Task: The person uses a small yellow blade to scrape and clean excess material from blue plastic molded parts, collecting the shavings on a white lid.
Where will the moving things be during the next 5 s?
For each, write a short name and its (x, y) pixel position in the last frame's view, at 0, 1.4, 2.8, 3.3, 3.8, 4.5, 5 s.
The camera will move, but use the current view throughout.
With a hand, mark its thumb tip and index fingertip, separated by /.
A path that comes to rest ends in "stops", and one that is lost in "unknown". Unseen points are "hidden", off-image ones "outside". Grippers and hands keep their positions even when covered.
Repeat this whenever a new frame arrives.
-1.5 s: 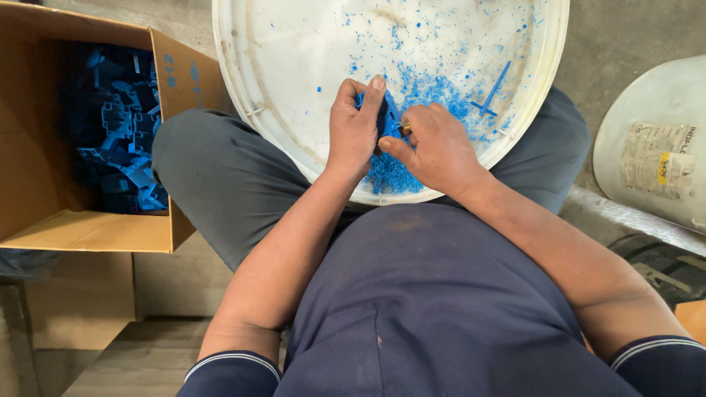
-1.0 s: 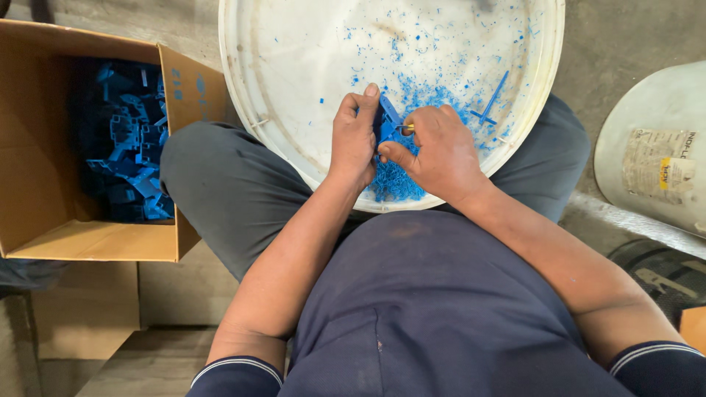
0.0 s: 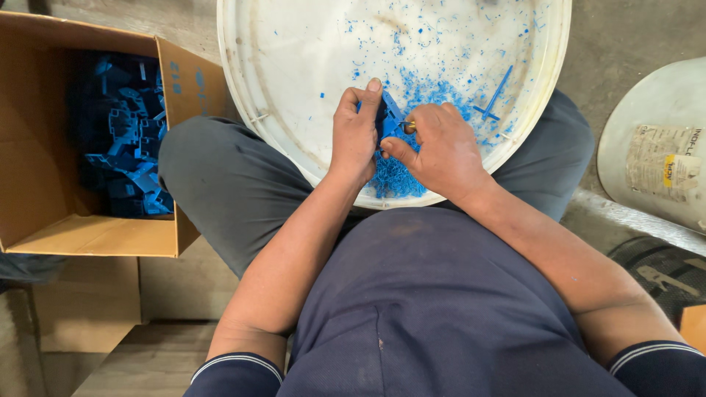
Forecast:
small yellow-handled blade: (409, 126) (410, 126) (408, 131) (413, 136) (410, 139) (428, 131) (421, 131)
left hand: (373, 80)/(374, 104) (371, 80)/(373, 103) (386, 82)/(377, 106) (391, 86)/(380, 109) (387, 80)/(380, 101) (399, 86)/(390, 111) (397, 79)/(391, 69)
right hand: (382, 148)/(413, 130) (383, 148)/(415, 132) (381, 157)/(411, 132) (383, 158)/(416, 144) (384, 158)/(415, 146) (408, 137)/(407, 133) (394, 151)/(410, 135)

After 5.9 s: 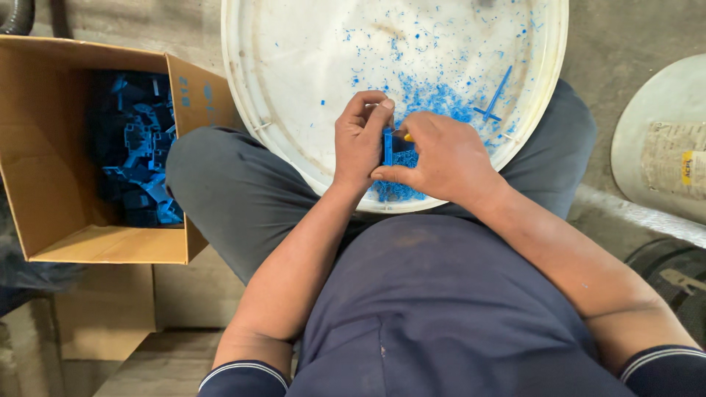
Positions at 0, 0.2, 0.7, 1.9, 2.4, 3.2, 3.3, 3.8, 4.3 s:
blue plastic molded part: (388, 143) (389, 145) (390, 147) (391, 144) (392, 145) (392, 142) (393, 143) (397, 132) (397, 127)
small yellow-handled blade: (407, 137) (409, 138) (407, 144) (406, 157) (407, 151) (407, 157) (407, 159) (422, 141) (421, 122)
left hand: (389, 103)/(390, 102) (391, 106)/(390, 104) (393, 107)/(390, 105) (394, 107)/(390, 105) (395, 107)/(390, 105) (395, 103)/(388, 101) (394, 104)/(387, 101) (385, 98)/(395, 114) (381, 96)/(390, 118)
right hand: (376, 179)/(406, 139) (378, 178)/(409, 142) (379, 177)/(408, 147) (378, 172)/(414, 162) (377, 174)/(412, 157) (378, 171)/(414, 164) (379, 170)/(413, 164) (397, 149)/(418, 147) (388, 158)/(425, 129)

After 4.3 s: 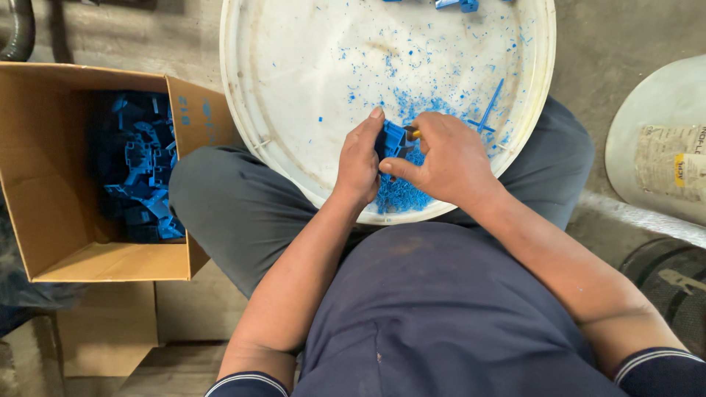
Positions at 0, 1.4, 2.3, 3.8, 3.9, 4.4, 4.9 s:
blue plastic molded part: (392, 140) (386, 137) (390, 125) (375, 147) stops
small yellow-handled blade: (415, 135) (414, 156) (411, 147) (386, 157) stops
left hand: (375, 111)/(385, 131) (370, 103)/(374, 131) (385, 132)/(381, 131) (363, 107)/(363, 135) stops
right hand: (384, 170)/(419, 142) (387, 164)/(419, 168) (387, 156)/(417, 159) (385, 160)/(388, 155) stops

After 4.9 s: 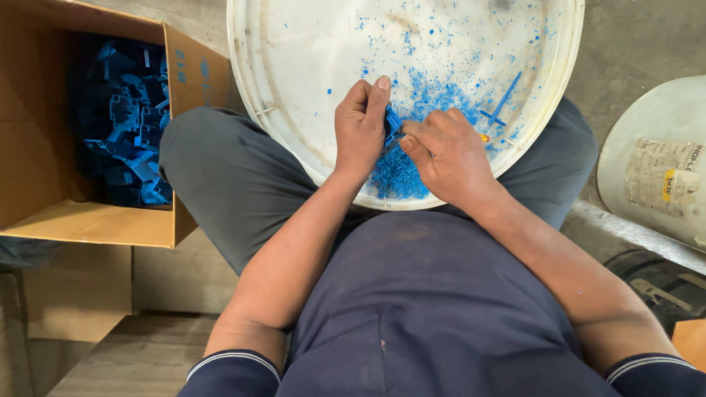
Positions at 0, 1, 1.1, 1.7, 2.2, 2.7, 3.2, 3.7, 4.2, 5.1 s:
blue plastic molded part: (392, 124) (393, 125) (398, 122) (404, 129) (405, 130) (403, 133) (404, 133) (406, 132) (405, 130) (406, 125)
small yellow-handled blade: (404, 136) (437, 111) (432, 115) (426, 129) (424, 130) (426, 130) (425, 131) (424, 132) (420, 141) (420, 141)
left hand: (385, 81)/(378, 114) (383, 82)/(394, 92) (395, 85)/(400, 99) (407, 93)/(401, 114) (411, 92)/(402, 115) (412, 92)/(401, 116) (413, 91)/(402, 115) (415, 91)/(404, 114) (416, 88)/(401, 113) (411, 82)/(400, 108)
right hand: (401, 141)/(403, 132) (437, 117)/(429, 102) (432, 123)/(425, 108) (391, 166)/(426, 131) (387, 172)/(425, 132) (388, 172)/(427, 134) (387, 170)/(425, 131) (386, 175)/(424, 131) (392, 165)/(423, 143) (391, 163)/(422, 147)

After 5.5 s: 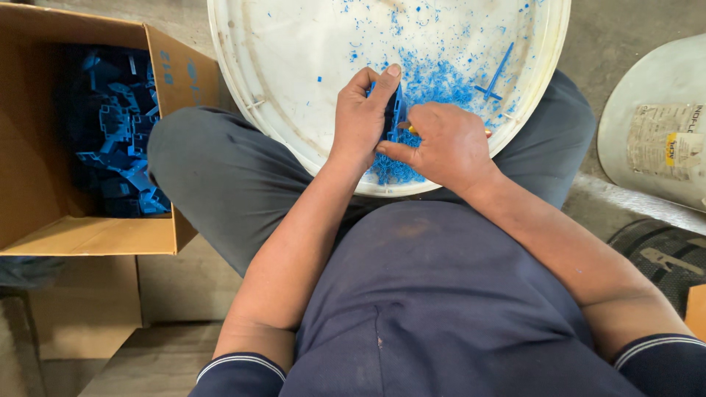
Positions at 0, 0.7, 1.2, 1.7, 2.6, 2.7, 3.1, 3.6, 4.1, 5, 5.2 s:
blue plastic molded part: (393, 115) (391, 99) (393, 99) (393, 115) (392, 115) (391, 114) (392, 115) (393, 115) (394, 114) (391, 108) (388, 112)
small yellow-handled blade: (411, 129) (420, 116) (419, 126) (419, 99) (425, 128) (425, 124) (417, 124) (419, 125) (416, 123) (428, 121) (420, 124)
left hand: (394, 68)/(386, 98) (359, 62)/(373, 83) (362, 63)/(375, 85) (381, 74)/(381, 97) (379, 70)/(376, 96) (376, 69)/(374, 96) (380, 71)/(379, 97) (380, 70)/(380, 95) (382, 70)/(381, 95) (370, 71)/(388, 81) (360, 70)/(383, 89)
right hand: (383, 153)/(416, 136) (387, 130)/(422, 130) (390, 124)/(419, 135) (423, 94)/(436, 95) (405, 147)/(417, 122) (396, 145)/(412, 119) (388, 148)/(414, 126) (390, 146)/(415, 125) (387, 150)/(414, 123) (393, 151)/(422, 125) (389, 151)/(416, 127)

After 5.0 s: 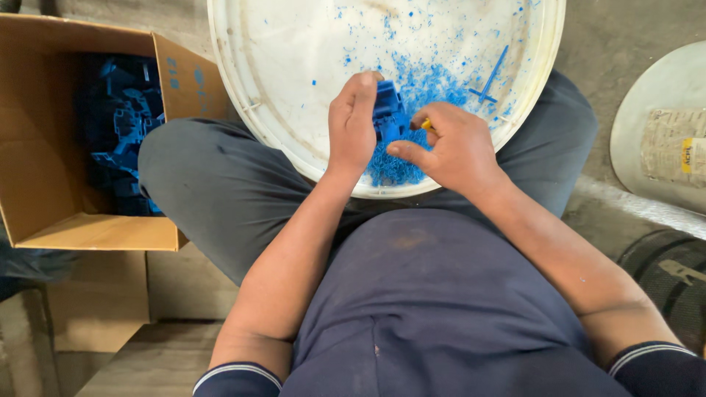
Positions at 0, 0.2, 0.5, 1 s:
small yellow-handled blade: (426, 125) (417, 127) (415, 135) (417, 143)
left hand: (367, 75)/(386, 85) (358, 74)/(382, 92) (361, 74)/(384, 96) (347, 76)/(379, 92)
right hand: (390, 154)/(420, 128) (386, 154)/(414, 130) (389, 154)/(421, 142) (387, 162)/(420, 155)

